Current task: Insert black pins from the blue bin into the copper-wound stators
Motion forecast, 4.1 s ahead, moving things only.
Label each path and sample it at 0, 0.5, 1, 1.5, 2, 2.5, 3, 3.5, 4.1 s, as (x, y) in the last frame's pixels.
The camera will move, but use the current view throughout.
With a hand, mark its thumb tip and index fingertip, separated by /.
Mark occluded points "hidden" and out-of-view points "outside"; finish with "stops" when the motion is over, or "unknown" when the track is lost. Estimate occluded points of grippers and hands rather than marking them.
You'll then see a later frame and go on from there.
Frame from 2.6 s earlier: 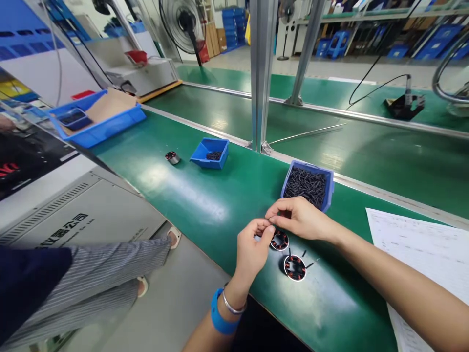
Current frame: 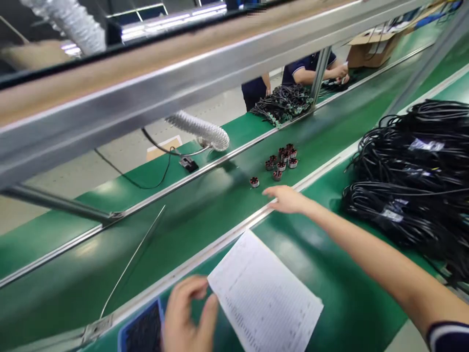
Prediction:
copper-wound stator: hidden hidden hidden hidden hidden (295, 169) (290, 276) (300, 304) outside
copper-wound stator: hidden hidden hidden hidden hidden (306, 144) (319, 269) (318, 274) outside
left hand: (233, 264)/(226, 254) (293, 161)/(279, 151) (291, 176)/(286, 169) (297, 196)/(299, 188) (297, 206)/(294, 189) (301, 174)/(296, 167) (306, 297)/(290, 265) (317, 332)/(296, 294) outside
right hand: (269, 207)/(262, 195) (282, 153)/(284, 142) (289, 153)/(294, 147) (296, 160)/(293, 153) (308, 199)/(302, 187) (301, 146)/(307, 147) (313, 274)/(320, 267) (318, 280)/(313, 259) outside

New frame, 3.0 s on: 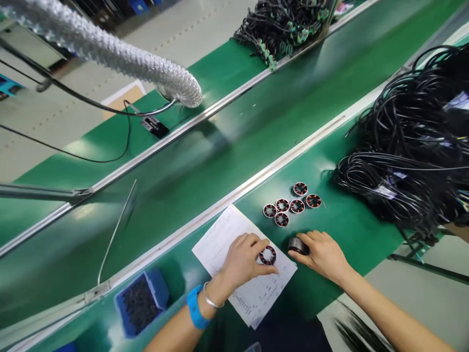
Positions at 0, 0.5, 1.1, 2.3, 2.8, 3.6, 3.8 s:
copper-wound stator: outside outside outside (179, 330) (104, 244) (116, 219) (116, 219)
copper-wound stator: outside outside outside (185, 329) (154, 272) (121, 212) (121, 212)
copper-wound stator: (267, 255) (275, 274) outside outside outside (183, 349) (169, 347)
copper-wound stator: (297, 245) (295, 247) (214, 346) outside outside outside outside
left hand: (280, 274)/(269, 244) (287, 294)/(273, 265) outside/(227, 340) outside outside outside/(176, 344) outside/(158, 344)
right hand: (290, 251)/(298, 241) (294, 252)/(292, 233) (212, 347)/(221, 319) outside (91, 294)/(74, 286) (222, 332)/(198, 308) (202, 340)/(179, 323)

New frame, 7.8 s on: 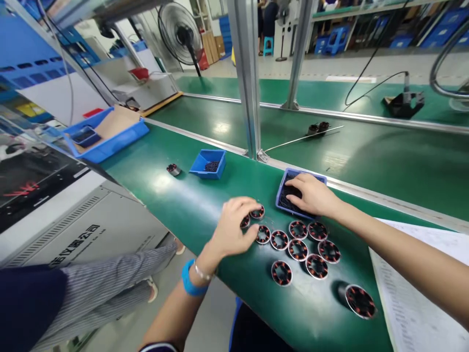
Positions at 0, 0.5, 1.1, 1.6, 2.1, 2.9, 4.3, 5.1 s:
copper-wound stator: (256, 210) (271, 218) (266, 223) (264, 221) (265, 217) (264, 216) (266, 213) (267, 212)
left hand: (262, 232)/(265, 213) (272, 213)/(276, 208) (266, 215)/(265, 188) (267, 217)/(261, 186) (267, 210)/(270, 208) (267, 205)/(266, 210) (270, 201)/(271, 197) (268, 203)/(268, 191)
right hand: (289, 193)/(286, 184) (302, 189)/(301, 191) (280, 201)/(275, 201) (270, 194)/(268, 199) (276, 194)/(272, 197) (267, 195)/(264, 194) (275, 188)/(273, 190) (268, 193)/(267, 196)

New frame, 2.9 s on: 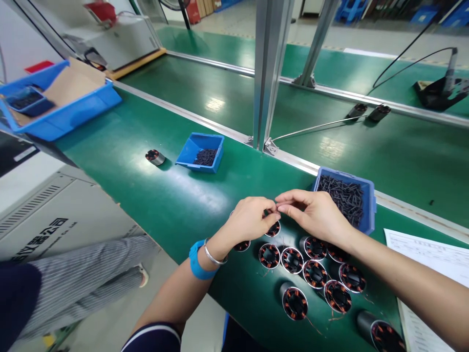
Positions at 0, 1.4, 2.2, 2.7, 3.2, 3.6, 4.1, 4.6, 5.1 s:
copper-wound stator: (272, 226) (276, 224) (277, 223) (277, 222) (280, 222) (278, 223) (278, 223) (278, 223) (291, 189)
black pin: (277, 204) (284, 202) (278, 207) (283, 212) hidden hidden hidden hidden hidden
black pin: hidden hidden hidden hidden (287, 196) (279, 200) (277, 202) (273, 211) hidden
left hand: (277, 214)/(276, 220) (282, 210)/(284, 204) (280, 213)/(280, 197) (268, 217)/(275, 212) (281, 206)/(284, 210) (278, 210)/(278, 194) (279, 211)/(276, 194) (266, 218)/(272, 203) (269, 267)/(275, 248)
right hand: (281, 205)/(275, 203) (295, 199)/(290, 200) (283, 203)/(281, 206) (323, 197)/(322, 198) (292, 198)/(287, 197) (285, 201)/(279, 198) (283, 201)/(277, 198) (279, 213)/(272, 205) (287, 205)/(276, 191)

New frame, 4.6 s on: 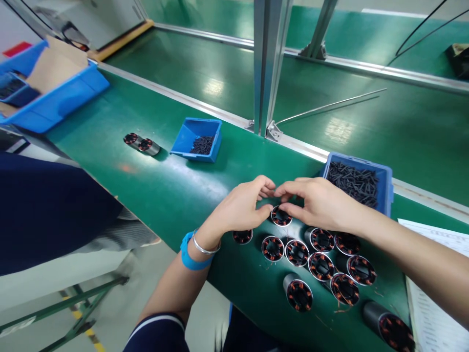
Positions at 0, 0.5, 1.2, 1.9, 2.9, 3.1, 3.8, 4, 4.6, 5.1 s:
copper-wound stator: (281, 215) (297, 179) (286, 181) stops
copper-wound stator: (273, 248) (273, 248) (274, 217) (274, 217) (278, 225) stops
left hand: (269, 210)/(275, 193) (272, 260)/(278, 240) (286, 228)/(270, 209) (293, 227)/(267, 213) (289, 214)/(289, 216) (288, 213)/(287, 217) (282, 214)/(282, 214) (280, 227)/(280, 213) (279, 228)/(280, 207) (279, 227)/(284, 199)
right hand: (283, 204)/(275, 196) (292, 195)/(280, 180) (303, 211)/(290, 200) (282, 203)/(281, 208) (318, 191)/(311, 188) (297, 203)/(292, 208) (294, 209)/(288, 207) (292, 211)/(286, 210) (296, 212)/(294, 213) (294, 207)/(286, 207)

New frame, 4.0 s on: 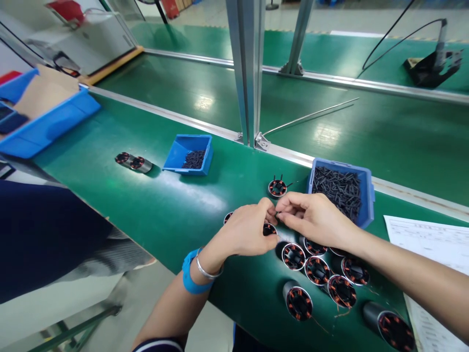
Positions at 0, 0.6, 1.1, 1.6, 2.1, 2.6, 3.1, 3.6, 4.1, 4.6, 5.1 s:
copper-wound stator: (269, 231) (269, 233) (269, 232) (268, 233) (279, 236) (279, 235) (278, 235) stops
black pin: (277, 214) (280, 216) (276, 210) (286, 225) (286, 225) (286, 225) hidden hidden hidden hidden hidden
black pin: hidden hidden hidden hidden hidden (319, 182) (277, 206) (275, 212) (276, 209) (269, 211) (269, 211)
left hand: (274, 235)/(273, 220) (274, 235)/(273, 214) (273, 234)/(276, 206) (272, 231)/(267, 205) (275, 220)/(280, 221) (274, 219)/(277, 222) (275, 219)/(277, 222) (268, 229)/(270, 226) (266, 220)/(270, 225) (268, 217)/(266, 225) (267, 218)/(266, 223)
right hand: (284, 217)/(278, 217) (288, 217)/(285, 219) (286, 213)/(278, 214) (295, 205)/(287, 200) (321, 191)/(318, 193) (318, 187)/(318, 187) (282, 206)/(282, 208) (278, 212)/(273, 211) (282, 211)/(274, 211) (275, 209)/(270, 212) (276, 210)/(268, 211)

